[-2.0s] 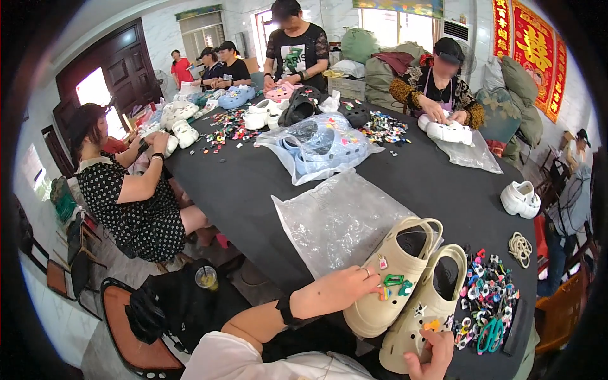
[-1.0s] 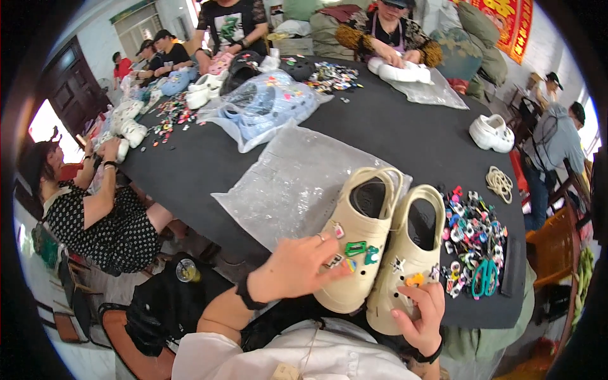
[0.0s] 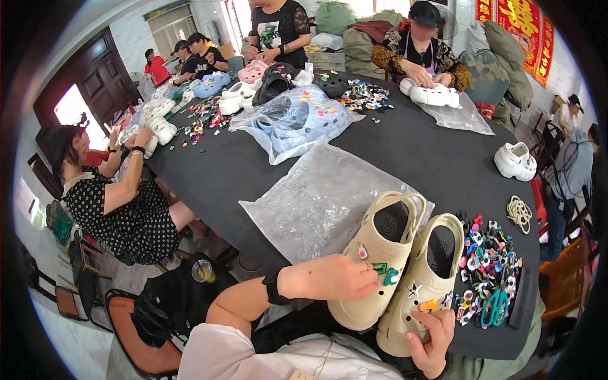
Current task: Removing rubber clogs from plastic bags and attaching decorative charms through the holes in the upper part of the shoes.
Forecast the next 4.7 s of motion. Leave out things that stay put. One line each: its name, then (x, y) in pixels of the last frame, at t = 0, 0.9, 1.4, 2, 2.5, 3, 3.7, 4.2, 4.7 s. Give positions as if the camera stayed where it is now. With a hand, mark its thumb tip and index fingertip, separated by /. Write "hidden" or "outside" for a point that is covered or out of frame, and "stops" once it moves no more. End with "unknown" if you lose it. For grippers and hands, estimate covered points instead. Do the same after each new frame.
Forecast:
letter F charm: (354, 277) (354, 277) (354, 277) (354, 277) hidden hidden (337, 278) (420, 303) (480, 314)
left hand: (368, 292)/(364, 283) (371, 351)/(368, 339) (364, 325)/(343, 311) (364, 283)/(338, 273) (349, 272)/(340, 270) (349, 276)/(338, 276) (336, 266)/(329, 278) (367, 375)/(365, 360) (359, 318)/(372, 303)
right hand: (408, 329)/(418, 315) (381, 361)/(402, 332) (449, 328)/(459, 325) (428, 335)/(448, 318) (387, 337)/(403, 317) (377, 344)/(391, 312) (371, 352)/(376, 316) (366, 377)/(383, 357) (470, 318)/(477, 320)

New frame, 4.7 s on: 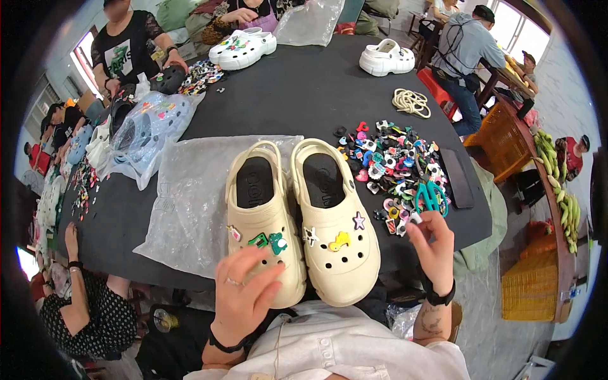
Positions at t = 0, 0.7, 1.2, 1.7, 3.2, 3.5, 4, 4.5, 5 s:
rainbow heart charm: hidden hidden hidden hidden hidden hidden (411, 210) (392, 246) (365, 261)
left hand: (280, 289)/(280, 270) (257, 272)/(248, 252) (279, 253)/(243, 237) (257, 240)/(249, 240) (252, 268)/(234, 223) (248, 267)/(234, 223) (246, 266)/(233, 223) unknown
right hand: (407, 227)/(416, 224) (369, 278)/(379, 252) (333, 304)/(331, 264) (333, 302)/(331, 266) (399, 229)/(404, 206) (401, 228)/(403, 209) (414, 220)/(417, 203) (392, 255)/(396, 233) (370, 271)/(367, 254)

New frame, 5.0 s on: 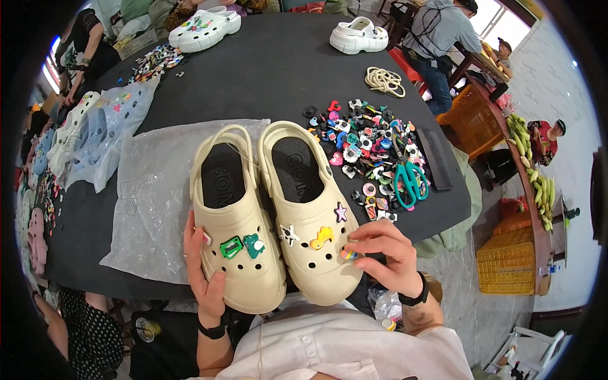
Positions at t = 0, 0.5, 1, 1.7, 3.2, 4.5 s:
rainbow heart charm: (349, 254) (348, 250) (341, 252) (334, 249) (336, 249) (324, 250)
right hand: (354, 263)/(351, 246) (353, 251)/(355, 244) (344, 252)/(346, 189) (334, 252)/(334, 190) (332, 253)/(333, 192) (319, 251)/(328, 189)

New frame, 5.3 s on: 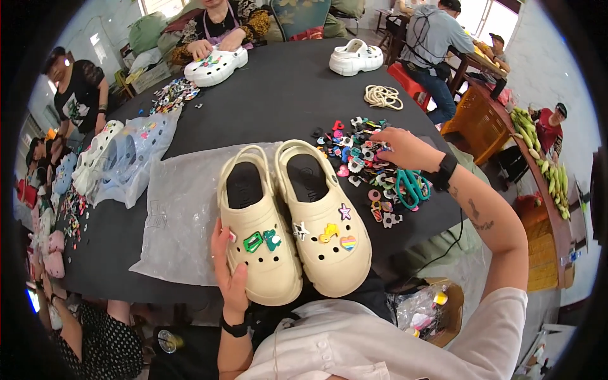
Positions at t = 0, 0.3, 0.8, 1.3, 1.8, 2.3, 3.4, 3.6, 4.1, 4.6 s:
red and teal charm: hidden hidden hidden hidden hidden (330, 191) (235, 275) (242, 269) (249, 267) (249, 264)
right hand: (377, 158)/(369, 141) (378, 150)/(375, 142) (373, 159)/(368, 147) (370, 164)/(379, 155) (377, 164)/(368, 155) (344, 192)/(335, 182) (375, 226)/(376, 216) (384, 211)/(383, 209) (380, 211)/(380, 206) (377, 213)/(377, 207)

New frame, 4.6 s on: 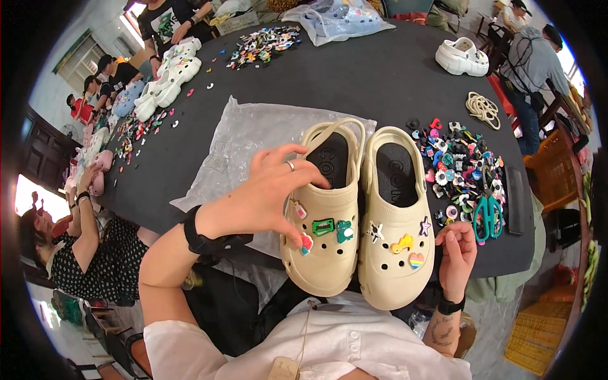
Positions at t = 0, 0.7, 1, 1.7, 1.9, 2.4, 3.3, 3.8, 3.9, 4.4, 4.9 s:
red and teal charm: (305, 244) (313, 243) (309, 243) (308, 243) (310, 246) (309, 247) (304, 246) (307, 245) (308, 245) (312, 246) (319, 245)
left hand: (298, 245)/(317, 187) (305, 242)/(309, 200) (307, 233)/(324, 191) (300, 240)/(313, 213) (304, 249)/(308, 222) (305, 243)/(326, 206) (298, 249)/(292, 234) (303, 247)/(288, 179) (305, 247)/(291, 181) (311, 246)/(295, 182) (321, 246)/(298, 180)
right hand: (447, 233)/(450, 227) (443, 235)/(445, 231) (440, 234)/(443, 229) (435, 236)/(438, 231) (435, 237)/(437, 233) (435, 236)/(437, 233) (433, 238)/(436, 235) (434, 238)/(436, 235) (433, 238)/(435, 235) (365, 310)/(346, 273) (368, 316)/(346, 274)

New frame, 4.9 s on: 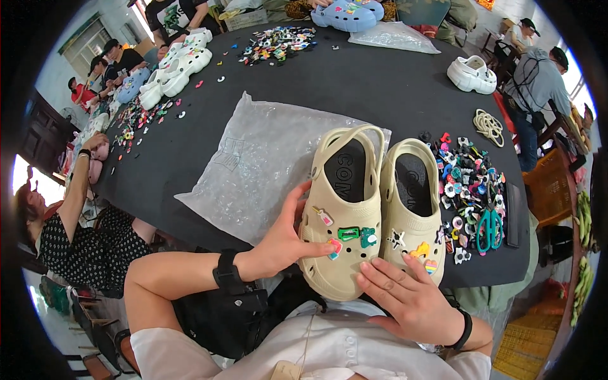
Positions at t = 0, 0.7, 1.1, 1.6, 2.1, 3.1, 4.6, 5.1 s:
beige clog with green charms: (343, 215) (342, 214) (341, 214) (338, 211) (338, 211) (329, 234) stops
beige clog with star charms: (414, 226) (412, 226) (412, 226) (412, 227) (412, 227) (422, 231) (425, 184) (425, 184)
empty clear plastic bag: (264, 169) (264, 169) (264, 169) (264, 169) (264, 169) (173, 196) (410, 253) (496, 295)
left hand: (336, 250)/(313, 182) (316, 257)/(309, 210) (324, 263)/(325, 246) (366, 320)/(373, 307) (268, 228)/(251, 204) (124, 192)/(107, 183) (387, 352)/(432, 334) (275, 176)/(284, 154)
right hand: (377, 320)/(361, 278) (374, 316)/(360, 278) (374, 315)/(361, 283) (401, 315)/(394, 307) (430, 278)/(456, 244) (357, 316)/(344, 294) (404, 329)/(433, 297) (505, 320)/(509, 318)

